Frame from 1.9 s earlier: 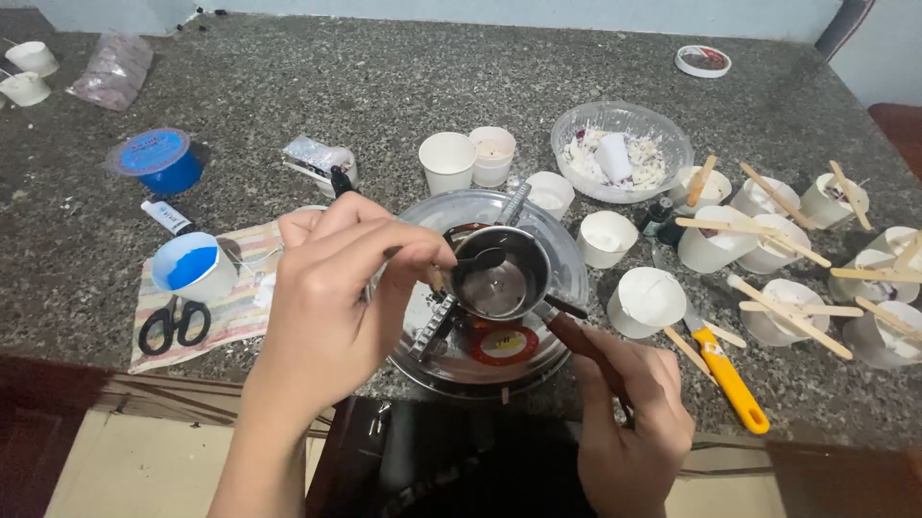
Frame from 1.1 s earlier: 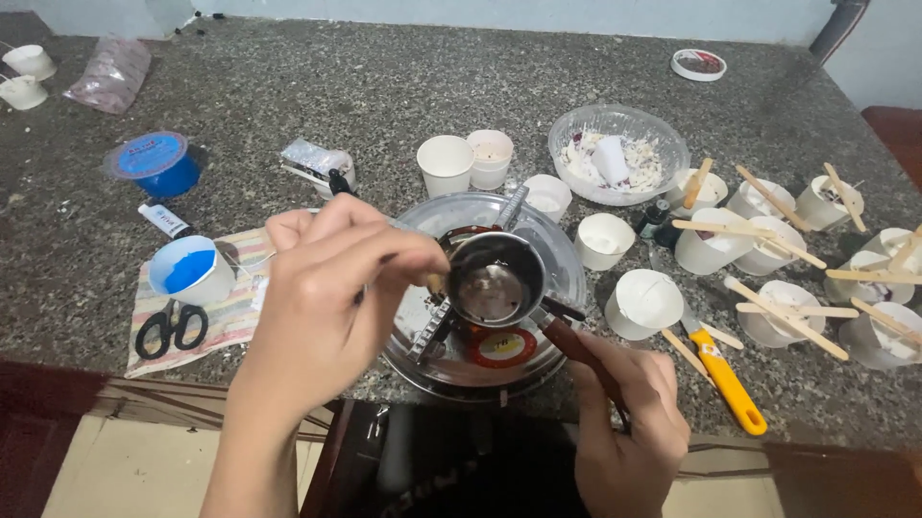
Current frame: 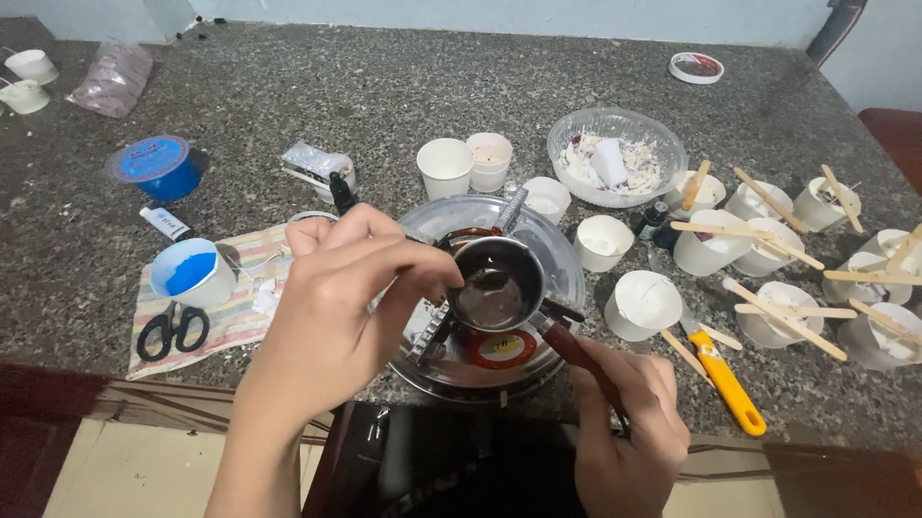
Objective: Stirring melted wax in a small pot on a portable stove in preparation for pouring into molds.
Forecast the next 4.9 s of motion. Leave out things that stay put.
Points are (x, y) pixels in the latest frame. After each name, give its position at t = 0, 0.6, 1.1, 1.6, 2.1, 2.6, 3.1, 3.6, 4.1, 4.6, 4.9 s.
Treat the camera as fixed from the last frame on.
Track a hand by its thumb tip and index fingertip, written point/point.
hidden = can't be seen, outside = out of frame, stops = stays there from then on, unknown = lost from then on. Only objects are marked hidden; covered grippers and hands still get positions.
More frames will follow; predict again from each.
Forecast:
metal spoon: (471, 279) (469, 292) (463, 280) (461, 304) (458, 292) (453, 278) (463, 308) (465, 304) (457, 292) (462, 279) (467, 270)
left hand: (444, 276)/(458, 279) (445, 283)/(461, 280) (437, 271)/(448, 278) (432, 277)/(445, 294) (430, 273)/(446, 285) (410, 254)/(432, 289) (427, 279)/(441, 312) (427, 275)/(444, 301) (432, 265)/(444, 287) (437, 265)/(444, 294) (443, 259)/(449, 289)

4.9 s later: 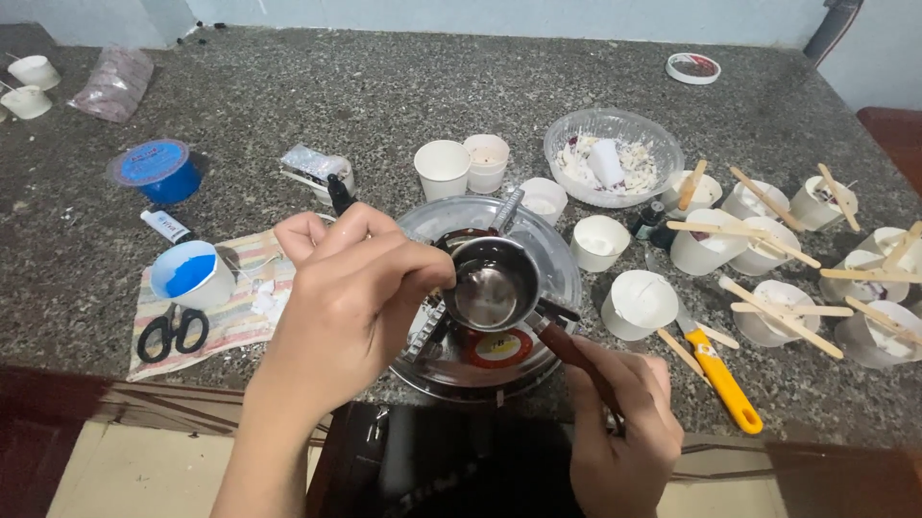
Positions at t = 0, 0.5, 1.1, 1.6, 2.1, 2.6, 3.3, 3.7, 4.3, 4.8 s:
metal spoon: (461, 270) (465, 285) (473, 274) (471, 282) (466, 277) (473, 273) (492, 278) (486, 275) (484, 288) (483, 285)
left hand: (437, 260)/(444, 289) (441, 271)/(448, 294) (455, 269)/(458, 297) (453, 277)/(453, 302) (440, 270)/(438, 308) (445, 271)/(454, 311) (475, 274)/(464, 325) (461, 265)/(452, 319) (455, 271)/(444, 325) (460, 270)/(453, 321)

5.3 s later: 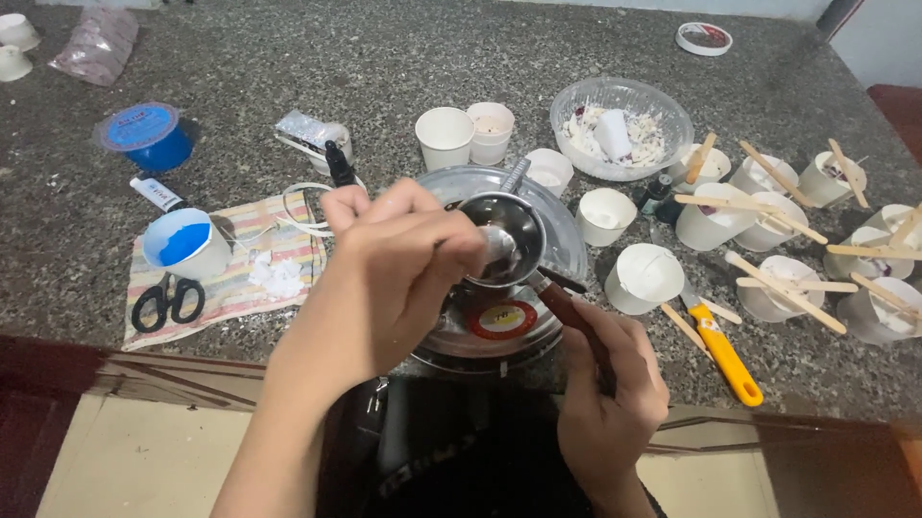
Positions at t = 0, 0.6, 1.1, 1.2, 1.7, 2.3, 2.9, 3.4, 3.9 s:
small steel pot with wooden handle: (498, 240) (495, 246) (492, 249) (490, 250) (484, 255) (481, 258) stops
metal spoon: (491, 252) (467, 239) (464, 240) (477, 241) (478, 247) (463, 281) (457, 268) (461, 241) (467, 246)
left hand: (475, 243)/(454, 294) (435, 217)/(433, 278) (428, 228)/(428, 277) (451, 236)/(449, 285) (459, 241)/(454, 293) (455, 245)/(458, 294) (440, 234)/(416, 296) (438, 228)/(419, 287) (442, 226)/(428, 289)
right hand: (575, 329)/(580, 306) (576, 335)/(578, 311) (570, 339)/(577, 316) (571, 342)/(578, 318) (569, 348)/(573, 324) (570, 351)/(574, 326) (557, 349)/(559, 326) stops

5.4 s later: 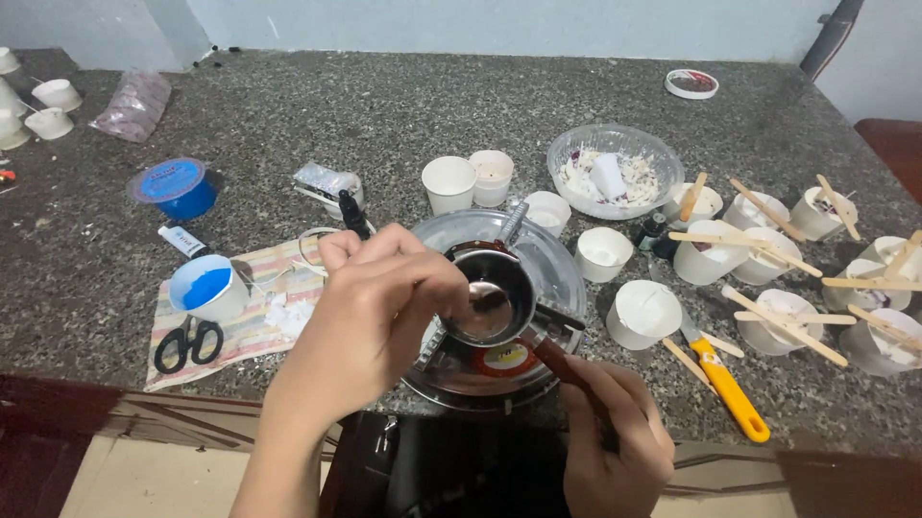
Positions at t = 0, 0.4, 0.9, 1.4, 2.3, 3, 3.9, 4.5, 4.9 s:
small steel pot with wooden handle: (486, 296) (488, 293) (504, 288) (508, 287) (505, 286) (475, 307) (492, 296) (495, 296) (505, 291)
metal spoon: (475, 302) (430, 281) (438, 278) (438, 278) (438, 278) (438, 278) (438, 278) (426, 287) (460, 259)
white wax chunk: hidden hidden hidden hidden (283, 245) (475, 302) (512, 316) (512, 316) (535, 293)
left hand: (456, 285)/(462, 330) (420, 259)/(404, 215) (290, 281)/(269, 290) (288, 292)/(246, 299) (285, 250)/(274, 251) (455, 312)/(455, 317) (293, 307)/(260, 325) (429, 301)/(442, 253) (422, 215)/(451, 248)
right hand: (572, 383)/(574, 362) (578, 381)/(579, 357) (590, 374)/(591, 357) (596, 373)/(594, 353) (591, 372)/(594, 351) (560, 388)/(562, 366) (581, 380)/(583, 359) (583, 382)/(586, 361) (590, 379)/(593, 357)

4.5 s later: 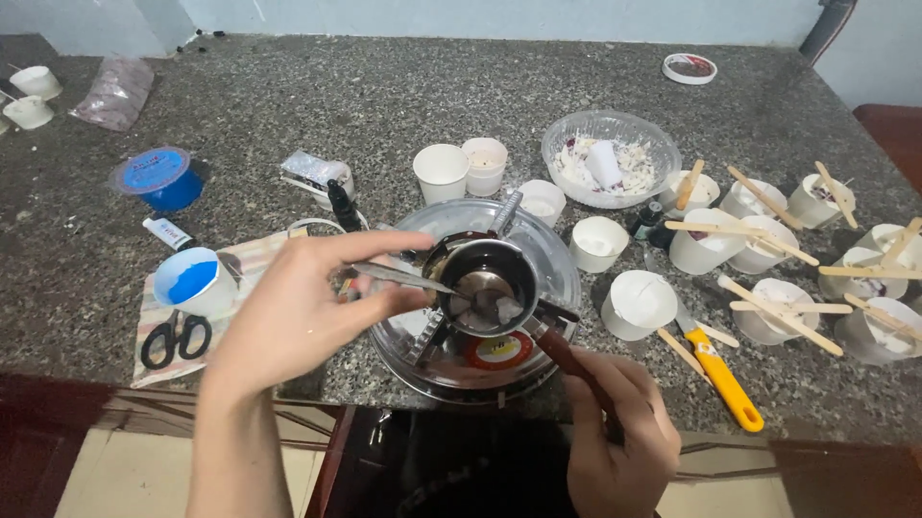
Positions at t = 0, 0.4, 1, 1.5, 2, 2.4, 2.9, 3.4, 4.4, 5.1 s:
small steel pot with wooden handle: (488, 288) (499, 283) (522, 244) (486, 250) (478, 270) (473, 276) (473, 278) (483, 279) stops
metal spoon: (415, 281) (449, 252) (459, 249) (438, 253) (430, 279) (435, 267) (409, 271) (432, 297) (466, 272) (469, 300)
white wax chunk: (509, 309) (529, 285) (522, 274) (480, 262) (470, 266) (470, 272) (469, 271) hidden hidden hidden
left hand: (420, 294)/(433, 244) (412, 206)/(442, 239) (440, 233)/(477, 235) (429, 235)/(441, 238) (432, 256)/(443, 279) (436, 254)/(450, 265) (408, 243)/(420, 275) (434, 272)/(450, 296) (455, 261)/(465, 291) (461, 272)/(459, 319)
right hand: (578, 375)/(581, 353) (585, 371)/(588, 349) (604, 334)/(601, 315) (565, 330)/(563, 307) (560, 352)/(564, 329) (557, 354)/(558, 335) (556, 357)/(559, 338) (565, 359)/(566, 338) stops

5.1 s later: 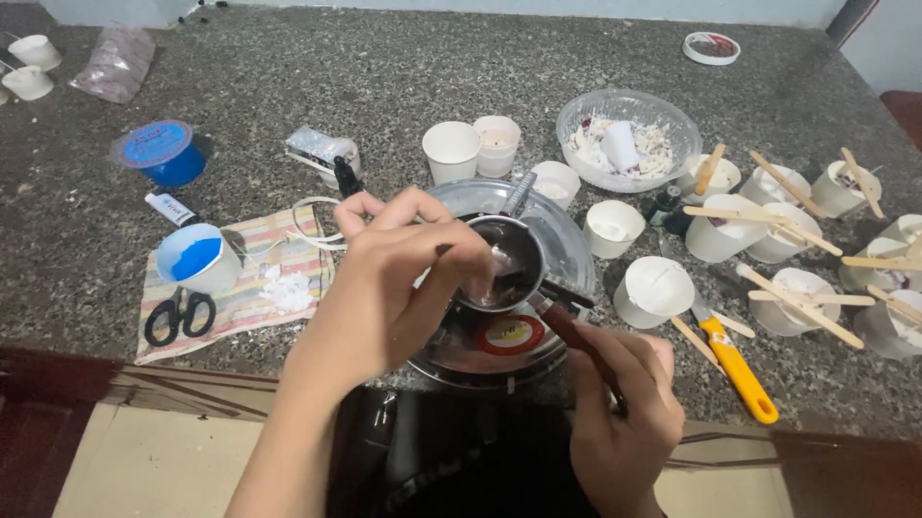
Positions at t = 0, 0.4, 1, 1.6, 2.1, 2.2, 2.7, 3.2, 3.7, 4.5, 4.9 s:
small steel pot with wooden handle: (496, 263) (495, 263) (494, 264) (497, 263) (501, 263) (501, 263) (501, 260) (506, 257) (513, 256) stops
metal spoon: (493, 279) (465, 250) (451, 256) (458, 263) (475, 288) (463, 275) (492, 276) (461, 262) (465, 265) (453, 224) (452, 220)
white wax chunk: hidden hidden hidden hidden hidden hidden hidden hidden (521, 292) (522, 246) (518, 244)
left hand: (478, 251)/(473, 301) (450, 230)/(459, 259) (434, 242)/(444, 261) (432, 235)/(437, 275) (456, 259)/(456, 302) (430, 251)/(447, 284) (475, 259)/(474, 299) (423, 231)/(453, 265) (430, 221)/(458, 263) (391, 175)/(434, 211) (390, 176)/(435, 210)
right hand: (577, 348)/(582, 328) (577, 347)/(581, 327) (579, 350)/(583, 330) (581, 348)/(584, 327) (583, 348)/(588, 327) (583, 348)/(589, 326) (582, 346)/(587, 326) (586, 342)/(591, 326) (592, 343)/(600, 329) (601, 342)/(606, 327) (602, 343)/(608, 328)

